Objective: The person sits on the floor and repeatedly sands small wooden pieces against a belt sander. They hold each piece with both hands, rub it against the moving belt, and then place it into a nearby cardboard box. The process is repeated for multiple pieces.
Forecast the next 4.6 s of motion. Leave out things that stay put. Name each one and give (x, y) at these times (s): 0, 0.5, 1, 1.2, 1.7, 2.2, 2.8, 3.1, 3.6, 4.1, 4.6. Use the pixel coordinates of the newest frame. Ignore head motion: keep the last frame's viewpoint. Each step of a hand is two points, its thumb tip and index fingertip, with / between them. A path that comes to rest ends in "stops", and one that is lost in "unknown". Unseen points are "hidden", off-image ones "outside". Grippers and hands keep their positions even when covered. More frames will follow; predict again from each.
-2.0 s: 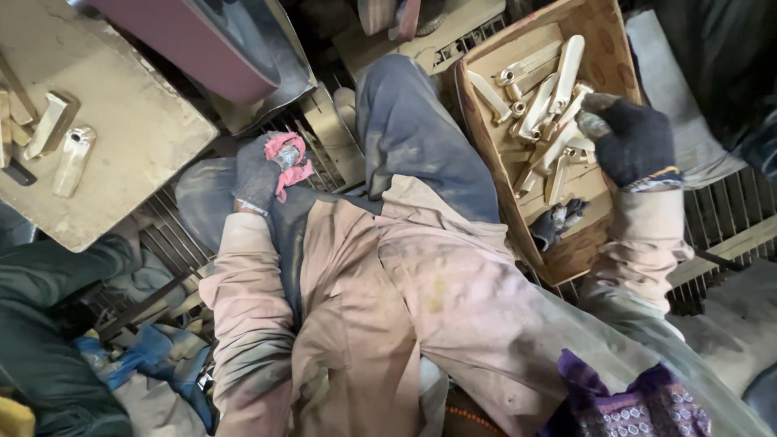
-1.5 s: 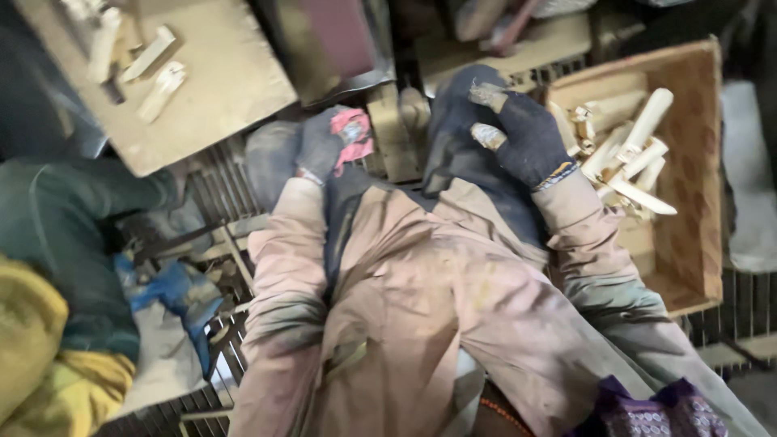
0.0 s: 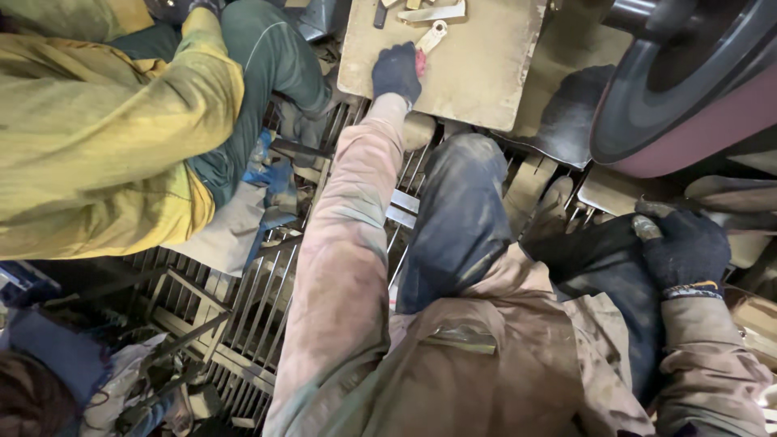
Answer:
pale brass lever handle: (430, 39) (417, 115) (415, 175) (457, 196) (555, 285) (575, 268) (584, 210) (576, 169) (561, 155) stops
pink rag: (419, 61) (404, 134) (391, 201) (416, 218) (498, 261) (516, 261) (507, 204) (510, 171) (504, 163) (507, 161) (511, 161)
left hand: (414, 68)/(411, 58) (407, 135)/(405, 120) (399, 197)/(405, 173) (420, 213)/(439, 191) (511, 265)/(535, 254) (525, 265)/(536, 232) (516, 198)/(531, 179) (516, 161)/(528, 144) (509, 146)/(517, 134) (513, 148)/(521, 134) (524, 158)/(525, 134)
right hand: (640, 222)/(643, 212) (639, 226)/(643, 215) (639, 233)/(646, 222) (617, 241)/(631, 228) (576, 309)/(568, 265) (610, 267)/(583, 267) (600, 237)/(591, 224) (597, 182)/(583, 176) (580, 164)/(573, 170) (582, 163)/(579, 172) (588, 166)/(584, 172)

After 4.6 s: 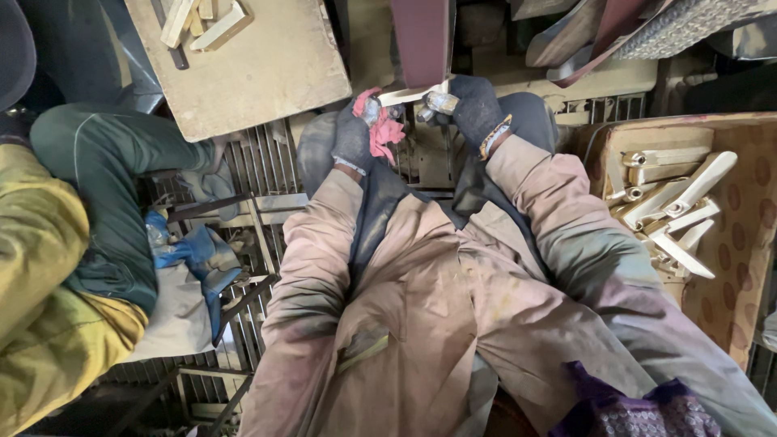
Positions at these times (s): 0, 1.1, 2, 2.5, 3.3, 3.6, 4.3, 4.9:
pale brass lever handle: (410, 95) (430, 88) (438, 121) (403, 110) (398, 101) (398, 96) (405, 96) (408, 94)
pink rag: (379, 123) (393, 118) (391, 144) (361, 138) (370, 126) (370, 121) (377, 122) (383, 119)
left hand: (386, 115)/(377, 90) (389, 103)/(391, 82) (396, 139)/(396, 107) (355, 124)/(360, 102) (365, 111)/(365, 96) (365, 106)/(367, 90) (370, 103)/(373, 88) (376, 102)/(377, 85)
right hand: (433, 96)/(435, 102) (443, 102)/(442, 101) (451, 154)/(445, 144) (424, 128)/(421, 116) (416, 103)/(414, 106) (415, 103)/(413, 103) (419, 102)/(416, 101) (427, 102)/(424, 100)

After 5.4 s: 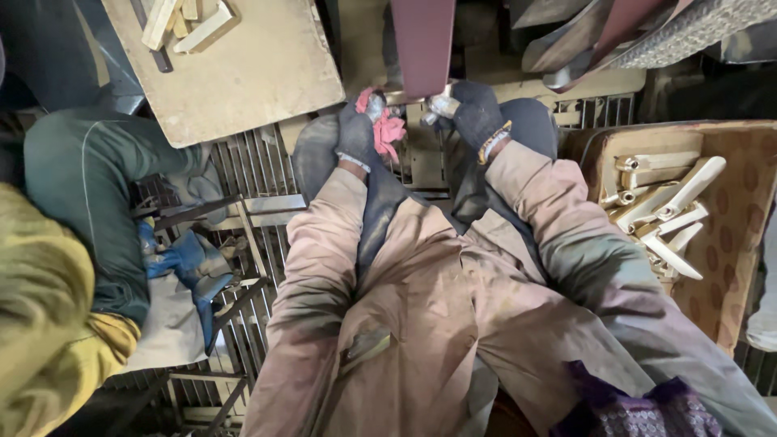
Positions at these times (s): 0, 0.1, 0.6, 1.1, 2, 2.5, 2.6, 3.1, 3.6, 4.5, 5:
pale brass lever handle: (410, 97) (411, 98) (416, 102) (430, 125) (437, 90) (439, 85) (438, 88) (434, 89) (432, 91) (426, 93) (454, 179)
pink rag: (382, 123) (382, 125) (383, 127) (386, 150) (397, 120) (399, 116) (396, 118) (396, 117) (392, 122) (388, 126) (401, 213)
left hand: (377, 111)/(376, 92) (378, 107)/(376, 89) (379, 111)/(379, 92) (386, 140)/(393, 117) (397, 107)/(401, 85) (398, 102)/(399, 78) (398, 101)/(399, 78) (392, 104)/(396, 83) (387, 107)/(390, 87) (381, 101)/(389, 85) (410, 219)/(408, 184)
right hand: (427, 107)/(423, 102) (427, 107)/(423, 103) (428, 110)/(424, 103) (450, 145)/(441, 134) (453, 102)/(447, 92) (449, 92)/(443, 81) (448, 95)/(442, 84) (447, 94)/(440, 81) (445, 93)/(437, 80) (442, 98)/(433, 81) (488, 192)/(471, 154)

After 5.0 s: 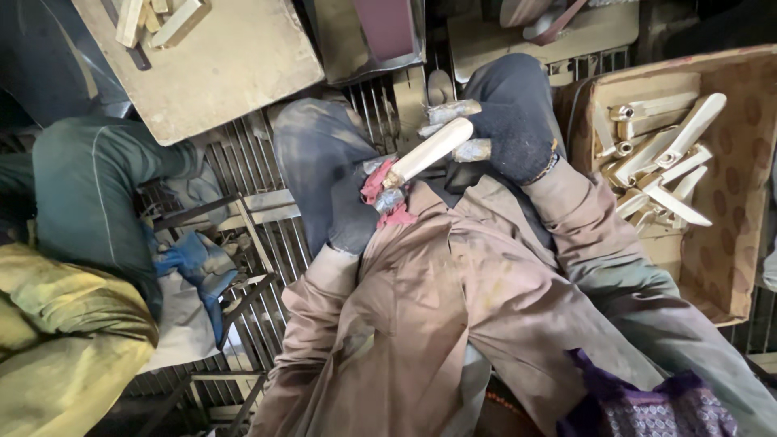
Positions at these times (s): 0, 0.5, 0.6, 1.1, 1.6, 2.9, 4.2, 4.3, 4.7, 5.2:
pale brass lever handle: (430, 151) (430, 142) (427, 121) (417, 63) (417, 63) (444, 131) (419, 69) stops
pink rag: (385, 193) (385, 180) (379, 158) (378, 101) (377, 99) (403, 182) (374, 107) (375, 99) (372, 99) (377, 104)
left hand: (394, 198)/(389, 163) (386, 178)/(384, 145) (380, 153)/(383, 125) (377, 80)/(382, 65) (376, 85)/(377, 60) (409, 178)/(412, 150) (373, 87)/(380, 70) (371, 78)/(378, 66) (367, 81)/(373, 67) (372, 80)/(379, 78)
right hand: (456, 156)/(437, 120) (451, 156)/(441, 121) (453, 133)/(447, 104) (434, 59)/(431, 51) (432, 55)/(428, 52) (465, 115)/(465, 95) (439, 72)/(438, 54) (437, 56)/(430, 46) (439, 46)/(427, 44) (451, 40)/(435, 35)

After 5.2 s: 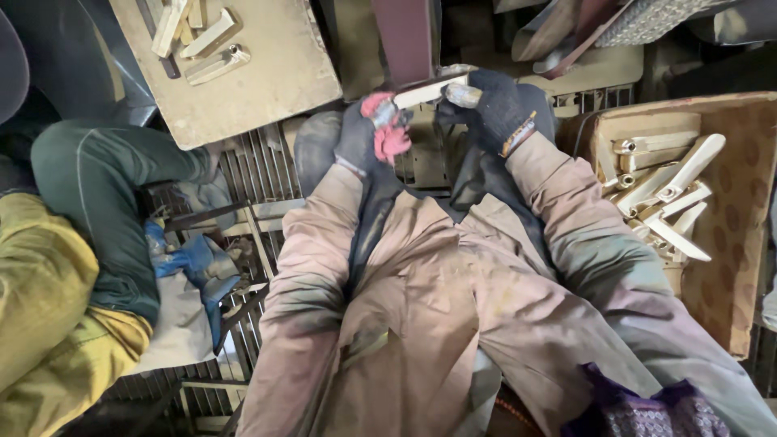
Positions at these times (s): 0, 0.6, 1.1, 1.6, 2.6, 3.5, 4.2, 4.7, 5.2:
pale brass lever handle: (429, 91) (547, 146) (642, 204) stops
pale brass lever handle: (217, 64) (217, 64) (217, 64) (217, 64) (217, 64) (204, 49) (258, 161) (384, 206) (418, 188)
pink rag: (387, 126) (420, 173) (413, 172) (401, 170) (203, 92) (212, 75) (259, 199) (344, 231) (333, 204)
left hand: (384, 102)/(391, 101) (423, 162)/(434, 148) (427, 165)/(429, 152) (411, 161)/(411, 143) (201, 81)/(202, 79) (212, 80)/(203, 77) (256, 184)/(261, 177) (354, 205)/(366, 203) (321, 184)/(325, 161)
right hand: (464, 76)/(449, 68) (628, 147)/(628, 112) (733, 209)/(739, 190) (495, 160)/(497, 127) (461, 110)/(457, 100) (456, 102)/(452, 94) (462, 113)/(462, 106) (413, 210)/(389, 160) (435, 201)/(437, 177)

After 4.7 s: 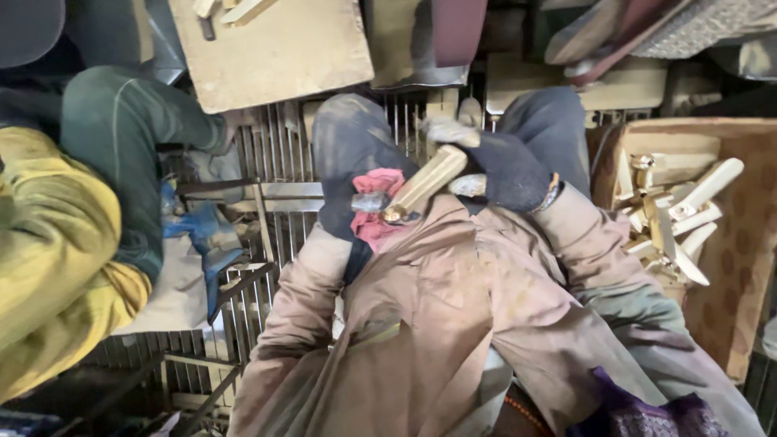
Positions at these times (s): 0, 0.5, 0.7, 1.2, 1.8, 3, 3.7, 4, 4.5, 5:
pale brass lever handle: (425, 183) (471, 162) (488, 140) (482, 137) (456, 154) (421, 65) (418, 62) (425, 62) (442, 60) (453, 59)
pink rag: (378, 206) (372, 178) (335, 176) (331, 175) (402, 170) (387, 91) (390, 87) (397, 86) (406, 86) (412, 83)
left hand: (392, 182)/(403, 183) (364, 156)/(370, 136) (342, 170)/(312, 140) (335, 171)/(317, 151) (406, 168)/(416, 144) (385, 78)/(388, 66) (389, 79)/(389, 61) (395, 82)/(397, 61) (404, 77)/(405, 65) (413, 70)/(419, 59)
right hand: (458, 186)/(439, 138) (487, 176)/(489, 155) (497, 145)/(496, 147) (497, 147)/(492, 141) (480, 172)/(477, 148) (444, 59)/(439, 65) (441, 56)/(443, 67) (447, 56)/(444, 62) (460, 59)/(457, 58) (469, 64)/(466, 59)

